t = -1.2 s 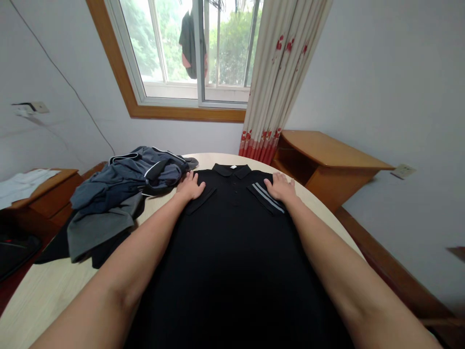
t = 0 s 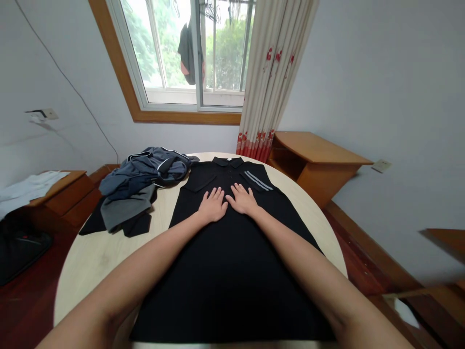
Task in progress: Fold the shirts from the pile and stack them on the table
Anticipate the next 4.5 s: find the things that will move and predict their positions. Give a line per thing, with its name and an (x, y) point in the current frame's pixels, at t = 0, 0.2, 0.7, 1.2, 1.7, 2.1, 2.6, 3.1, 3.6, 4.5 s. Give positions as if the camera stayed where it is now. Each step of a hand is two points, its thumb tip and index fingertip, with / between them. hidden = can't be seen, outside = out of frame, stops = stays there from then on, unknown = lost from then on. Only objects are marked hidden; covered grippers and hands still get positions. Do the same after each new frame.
black polo shirt: (232, 233) (232, 233) (232, 233) (232, 233) (232, 233) (230, 233) (251, 234) (249, 238) (247, 234) (247, 224)
left hand: (227, 203)/(224, 193) (224, 217)/(220, 204) (202, 237)/(199, 218) (211, 244)/(210, 225) (181, 245)/(177, 226) (174, 251)/(173, 229) (230, 255)/(241, 222) (224, 280)/(230, 258) (237, 293)/(239, 282) (208, 169)/(211, 161)
right hand: (226, 196)/(230, 187) (226, 209)/(230, 197) (261, 227)/(267, 211) (257, 231)/(261, 216) (269, 236)/(273, 220) (269, 242)/(273, 223) (271, 243)/(274, 224) (249, 248)/(246, 236) (229, 262)/(223, 247) (230, 248)/(224, 248)

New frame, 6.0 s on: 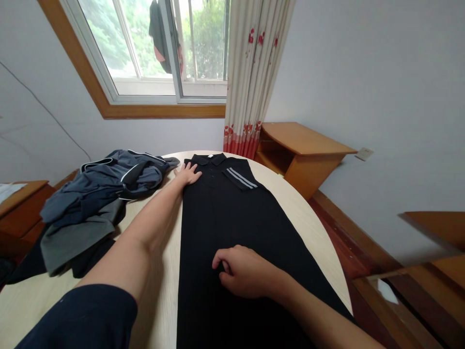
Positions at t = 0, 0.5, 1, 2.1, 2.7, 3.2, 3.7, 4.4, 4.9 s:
black polo shirt: (232, 229) (232, 226) (229, 240) (229, 240) (230, 240) (230, 244) (213, 259) (213, 243) (209, 236)
left hand: (202, 171)/(197, 165) (200, 171)/(193, 165) (218, 263)/(215, 235) (215, 252)/(211, 226) (211, 287)/(210, 246) outside/(237, 318) outside/(234, 300) outside/(243, 339) outside/(248, 343)
right hand: (225, 277)/(211, 273) (215, 264)/(211, 261) (231, 221)/(228, 225) (235, 220)/(232, 227) (265, 233)/(274, 222) (283, 255)/(283, 248) (249, 287)/(240, 244) (239, 175)/(238, 171) (226, 166)/(228, 161)

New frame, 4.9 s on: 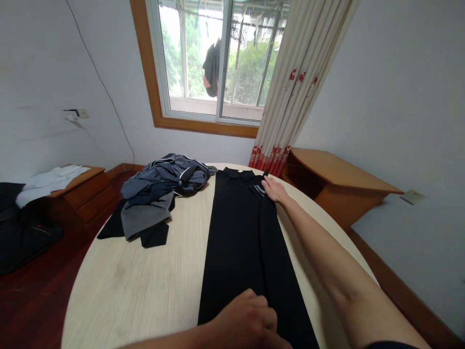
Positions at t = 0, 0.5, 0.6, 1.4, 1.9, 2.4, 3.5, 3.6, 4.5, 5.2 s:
black polo shirt: (242, 242) (243, 240) (243, 241) (242, 239) (244, 250) (244, 250) (243, 277) (246, 297) (244, 252) (244, 274)
left hand: outside outside outside/(267, 348) (270, 331)/(283, 318) (248, 291)/(251, 259) (233, 309)/(238, 269) outside outside (219, 285)/(218, 259) (218, 232)/(215, 219)
right hand: (262, 181)/(263, 177) (247, 186)/(248, 181) (246, 188)/(247, 182) (249, 177)/(253, 174) (254, 218)/(255, 201) (274, 287)/(265, 251) outside outside (283, 273)/(281, 265) (272, 228)/(269, 221)

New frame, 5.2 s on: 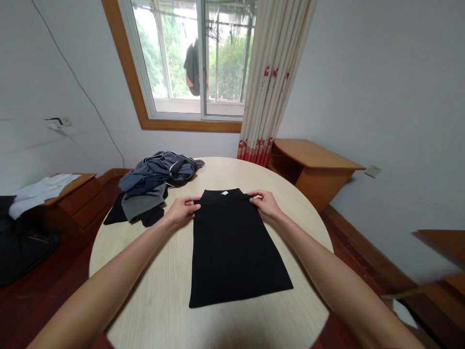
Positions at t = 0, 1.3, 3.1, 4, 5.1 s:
black polo shirt: (232, 244) (231, 234) (225, 243) (224, 243) (226, 249)
left hand: (204, 207)/(202, 199) (205, 221)/(203, 215) (196, 196)/(191, 196) (191, 194)/(188, 186) (220, 219)/(219, 206)
right hand: (248, 201)/(246, 196) (249, 214)/(246, 208) (241, 197)/(243, 194) (242, 197)/(245, 186) (223, 217)/(220, 203)

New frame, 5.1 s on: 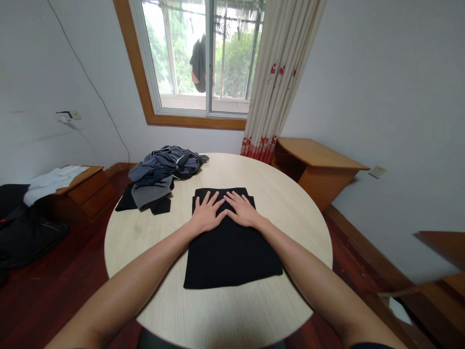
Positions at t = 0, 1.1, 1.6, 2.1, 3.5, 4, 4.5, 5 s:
black polo shirt: (229, 238) (229, 233) (224, 203) (224, 203) (227, 204) (227, 204) (228, 205) (229, 211)
left hand: (224, 211)/(224, 199) (198, 230)/(202, 214) (227, 217)/(226, 205) (206, 209)/(204, 198) (209, 195)/(206, 195) (204, 211)/(200, 191) (203, 213)/(200, 197) (204, 220)/(200, 210)
right hand: (227, 209)/(224, 196) (252, 211)/(248, 206) (226, 210)/(225, 198) (237, 206)/(242, 195) (247, 197)/(250, 192) (250, 203)/(254, 196) (251, 207)/(263, 212) (254, 216)/(269, 218)

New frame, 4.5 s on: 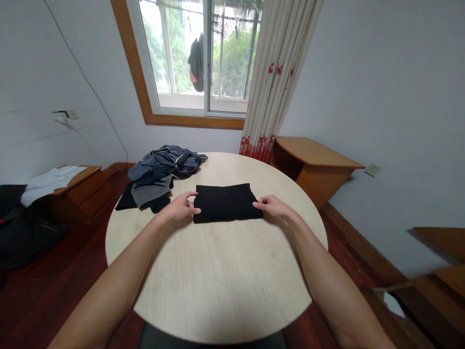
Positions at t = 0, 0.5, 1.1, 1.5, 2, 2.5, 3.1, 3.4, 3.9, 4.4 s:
black polo shirt: (227, 203) (228, 209) (228, 214) (229, 213) (228, 211) (227, 212) (226, 210) (226, 210) (226, 210) (228, 201)
left hand: (202, 210)/(199, 195) (203, 217)/(199, 208) (208, 214)/(192, 220) (202, 193)/(198, 201) (199, 194)/(195, 199) (201, 196)/(199, 194) (226, 216)/(224, 203) (220, 215)/(217, 201) (236, 232)/(231, 207) (203, 209)/(203, 194)
right hand: (249, 205)/(261, 209) (252, 213)/(267, 215) (251, 211)/(264, 215) (246, 193)/(252, 195) (250, 195)/(255, 193) (249, 194)/(248, 188) (228, 209)/(226, 199) (234, 206)/(235, 193) (238, 202)/(236, 191) (233, 213)/(233, 196)

